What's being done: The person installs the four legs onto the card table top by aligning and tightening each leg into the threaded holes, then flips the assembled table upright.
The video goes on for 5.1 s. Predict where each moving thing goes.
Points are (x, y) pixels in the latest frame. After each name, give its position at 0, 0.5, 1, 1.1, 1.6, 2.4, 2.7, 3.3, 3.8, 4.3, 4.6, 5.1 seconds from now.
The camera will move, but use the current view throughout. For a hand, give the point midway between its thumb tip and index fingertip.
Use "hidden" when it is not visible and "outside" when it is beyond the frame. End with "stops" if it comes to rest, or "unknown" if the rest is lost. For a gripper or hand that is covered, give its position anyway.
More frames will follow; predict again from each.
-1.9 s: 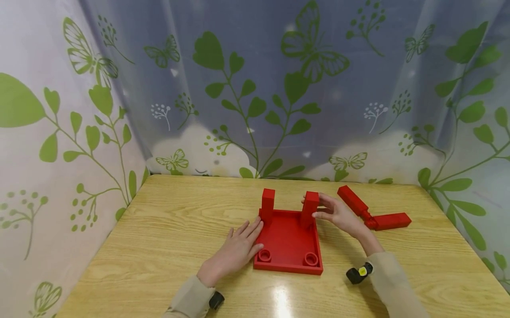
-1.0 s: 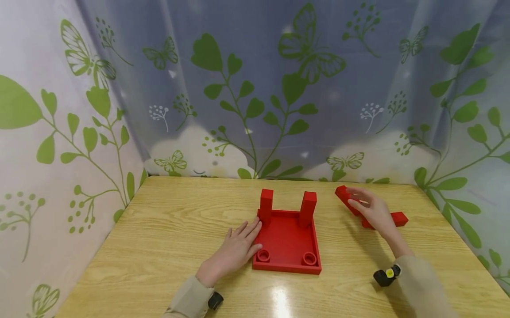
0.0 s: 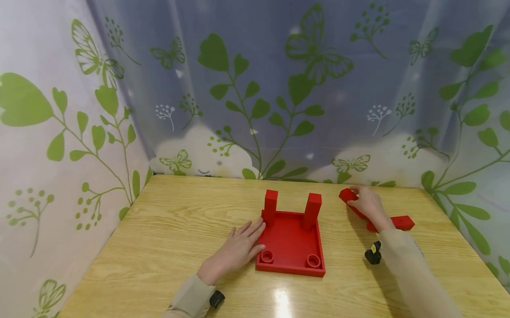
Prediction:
red table leg: (354, 202) (351, 195) (353, 203) (354, 206) (336, 216) (276, 231) (269, 237) (268, 244) (269, 243) (269, 243) (271, 244) (274, 243)
right hand: (345, 192) (344, 187) (351, 193) (351, 196) (337, 207) (278, 221) (270, 226) (270, 234) (266, 234) (263, 236) (261, 235) (270, 236)

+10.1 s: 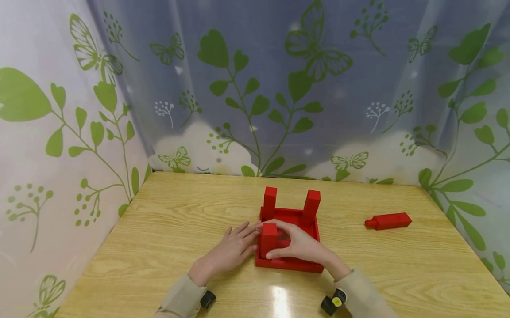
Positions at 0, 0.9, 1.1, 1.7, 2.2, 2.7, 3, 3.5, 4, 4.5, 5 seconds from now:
right hand: (263, 234) (262, 236) (262, 235) (268, 232) (263, 234) (265, 233) (267, 233) (266, 232) (267, 232) (297, 222) (349, 207)

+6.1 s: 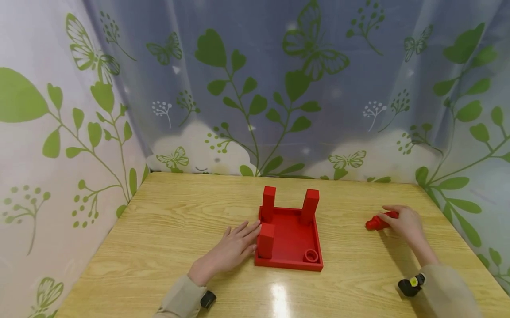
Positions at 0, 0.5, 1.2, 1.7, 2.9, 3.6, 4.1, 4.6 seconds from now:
red table leg: (382, 221) (384, 223) (384, 222) (383, 223) (351, 215) (326, 225) (316, 237) (317, 241)
right hand: (375, 208) (369, 208) (377, 205) (372, 210) (348, 202) (323, 214) (312, 226) (310, 233)

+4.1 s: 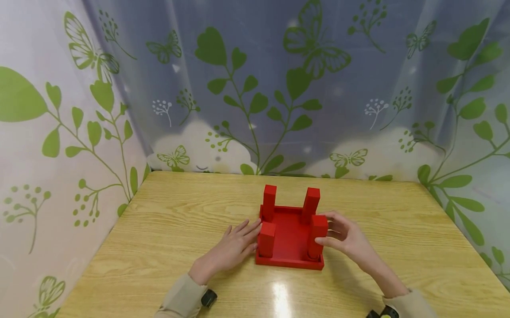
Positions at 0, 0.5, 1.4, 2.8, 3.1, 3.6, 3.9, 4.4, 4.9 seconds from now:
right hand: (313, 225) (311, 232) (305, 234) (306, 236) (314, 232) (312, 235) (309, 235) (315, 232) (311, 235)

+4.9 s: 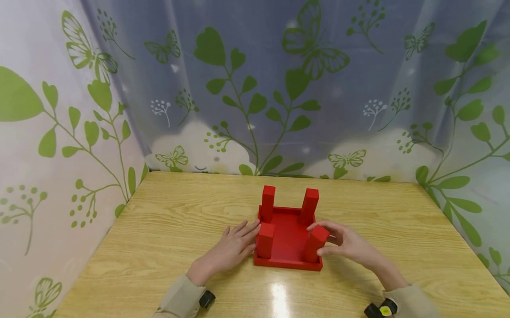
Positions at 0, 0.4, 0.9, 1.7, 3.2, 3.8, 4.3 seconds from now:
right hand: (310, 235) (306, 237) (313, 235) (312, 235) (314, 226) (313, 229) (316, 220)

